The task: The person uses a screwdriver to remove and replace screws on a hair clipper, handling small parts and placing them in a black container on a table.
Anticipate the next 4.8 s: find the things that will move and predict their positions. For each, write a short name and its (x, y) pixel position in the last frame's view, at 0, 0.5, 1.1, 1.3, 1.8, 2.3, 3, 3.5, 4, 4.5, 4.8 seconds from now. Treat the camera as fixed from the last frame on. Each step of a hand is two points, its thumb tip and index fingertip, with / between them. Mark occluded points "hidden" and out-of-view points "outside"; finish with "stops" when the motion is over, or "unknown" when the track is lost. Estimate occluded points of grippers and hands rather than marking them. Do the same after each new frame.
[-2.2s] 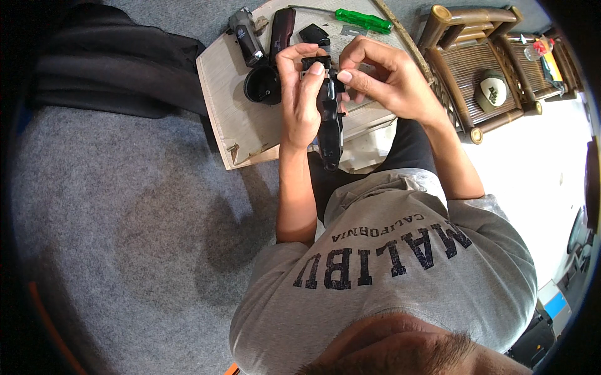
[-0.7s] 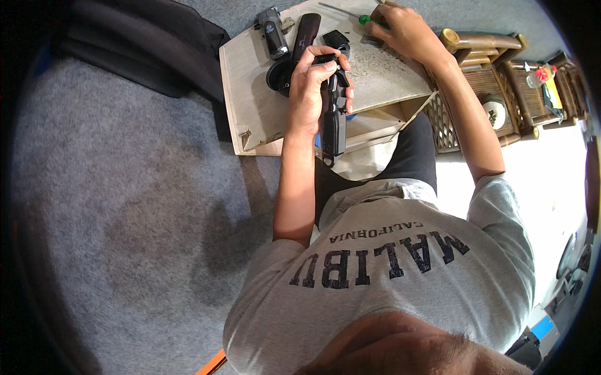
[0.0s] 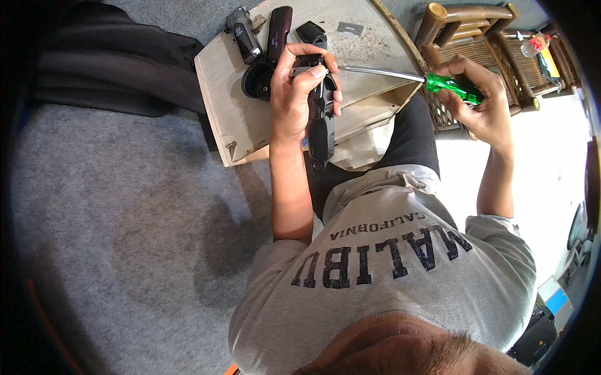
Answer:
black hair clipper: (321, 111) (322, 112) (319, 112) (318, 110) (326, 120) (326, 119) (328, 121) (328, 121) (325, 111) stops
green-handled screwdriver: (427, 82) (418, 79) (418, 65) (411, 59) (431, 81) (429, 85) (433, 91) (432, 92) (428, 88) stops
left hand: (321, 69)/(320, 53) (322, 67)/(320, 52) (315, 67)/(317, 54) (314, 68)/(314, 54) (339, 77)/(331, 62) (339, 78)/(329, 61) (347, 83)/(335, 62) (347, 83)/(334, 63) (321, 77)/(330, 59) (320, 76)/(330, 60) (327, 80)/(327, 60)
right hand: (446, 94)/(438, 76) (437, 91)/(430, 69) (457, 80)/(460, 61) (466, 67)/(463, 41) (495, 81)/(471, 67) (474, 92)/(465, 80) (475, 103)/(467, 90) (481, 106)/(468, 91) (483, 101)/(466, 93) (480, 103)/(467, 94) (469, 103)/(464, 95)

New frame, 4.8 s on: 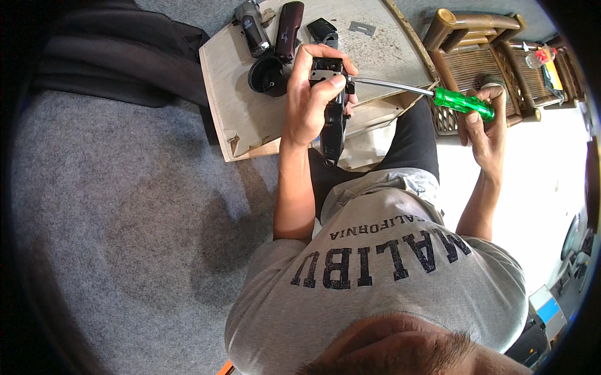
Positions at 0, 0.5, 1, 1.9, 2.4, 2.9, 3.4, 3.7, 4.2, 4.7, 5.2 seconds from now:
left hand: (338, 78)/(338, 58) (348, 86)/(338, 59) (348, 86)/(339, 59) unknown
right hand: (478, 111)/(472, 103) (474, 112)/(471, 103) (474, 109)/(468, 104) (481, 106)/(470, 98) (475, 107)/(470, 99) (471, 107)/(469, 99) (476, 111)/(471, 99) (482, 110)/(475, 98) (480, 110)/(472, 93) (481, 112)/(482, 92) (491, 114)/(492, 90)

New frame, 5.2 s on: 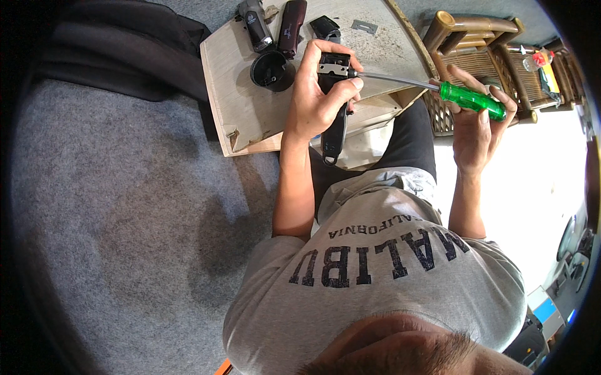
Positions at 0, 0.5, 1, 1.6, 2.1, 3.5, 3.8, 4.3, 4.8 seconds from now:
green-handled screwdriver: (440, 89) (440, 85) (435, 75) (436, 77) (443, 91) (440, 110) (443, 110) (440, 112) (439, 117)
left hand: (357, 82)/(347, 55) (355, 81)/(345, 54) (353, 76)/(341, 51) (352, 75)/(337, 49) (366, 87)/(342, 58) (368, 101)/(344, 73) (370, 103)/(350, 77) (371, 105)/(353, 76) (355, 104)/(351, 73)
right hand: (490, 112)/(491, 90) (483, 102)/(492, 76) (492, 87)/(485, 66) (495, 97)/(485, 70) (505, 115)/(499, 86) (462, 134)/(470, 117) (452, 133)/(472, 103) (442, 133)/(458, 106) (441, 130)/(451, 119)

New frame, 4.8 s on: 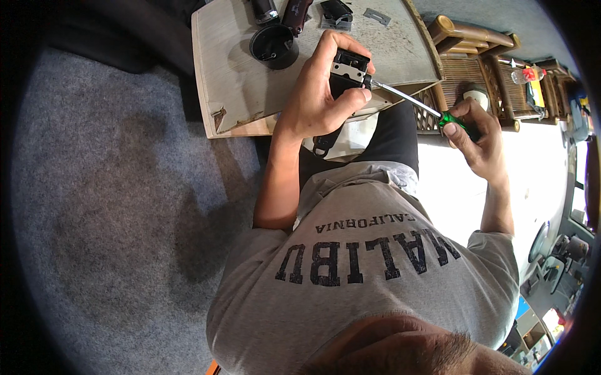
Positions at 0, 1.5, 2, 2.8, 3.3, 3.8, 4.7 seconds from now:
green-handled screwdriver: (440, 116) (440, 112) (438, 119) (445, 103) (439, 114) (439, 110) (445, 100)
right hand: (444, 129)/(450, 120) (430, 126)/(448, 110) (429, 134)/(446, 122) (440, 115)/(458, 100) (433, 124)/(446, 114) (439, 121)/(449, 112) (440, 116)/(457, 97)

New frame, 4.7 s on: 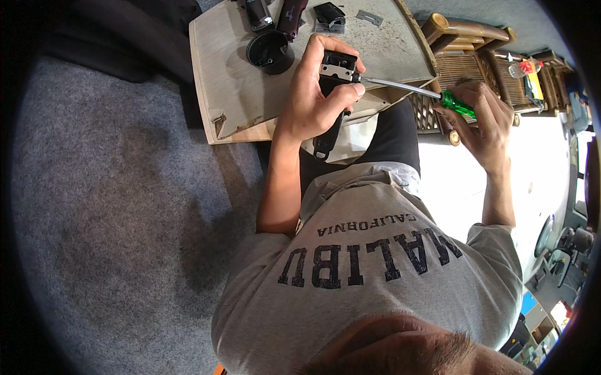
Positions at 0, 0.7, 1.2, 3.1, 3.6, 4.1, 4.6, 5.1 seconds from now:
black hair clipper: (330, 97) (330, 96) (330, 99) (328, 92) (339, 78) (337, 82) (348, 73) (333, 81)
green-handled screwdriver: (440, 97) (440, 92) (432, 101) (433, 55) (368, 40) (360, 35) (363, 26) (403, 5)
left hand: (358, 87)/(352, 58) (359, 85)/(351, 57) (357, 83)/(348, 54) (338, 51)/(337, 28) (310, 14)/(330, 16) (309, 28)/(320, 24) (337, 37)/(330, 21) (293, 32)/(328, 29)
right hand: (436, 113)/(452, 93) (437, 106)/(456, 90) (429, 118)/(442, 100) (421, 68)/(423, 72) (346, 60)/(353, 53) (347, 52)/(352, 50) (355, 42)/(365, 56) (394, 10)/(377, 9)

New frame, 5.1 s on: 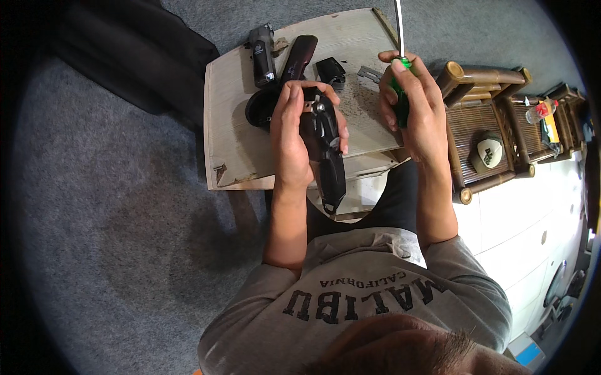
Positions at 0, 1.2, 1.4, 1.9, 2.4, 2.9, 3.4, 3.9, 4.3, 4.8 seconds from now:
black hair clipper: (324, 145) (329, 145) (337, 140) (328, 143) (325, 144) (309, 150) (310, 156) (310, 157) (311, 159) (315, 162)
green-handled screwdriver: (402, 60) (378, 74) (365, 89) (368, 76) (367, 66) (410, 101) (413, 121) (415, 119) (414, 121) (423, 131)
left hand: (287, 92)/(323, 89) (291, 100)/(321, 88) (303, 92)/(324, 80) (305, 87)/(322, 78) (310, 84)/(322, 78) (309, 98)/(316, 86) (317, 106)/(329, 90) (320, 104)/(333, 101) (327, 106)/(334, 103) (351, 118)/(345, 117)
right hand: (391, 67)/(377, 65) (361, 92)/(361, 87) (346, 109)/(351, 104) (372, 89)/(365, 75) (371, 82)/(371, 67) (414, 108)/(408, 94) (418, 130)/(410, 117) (421, 129)/(412, 117) (420, 129)/(412, 117) (423, 142)/(418, 126)

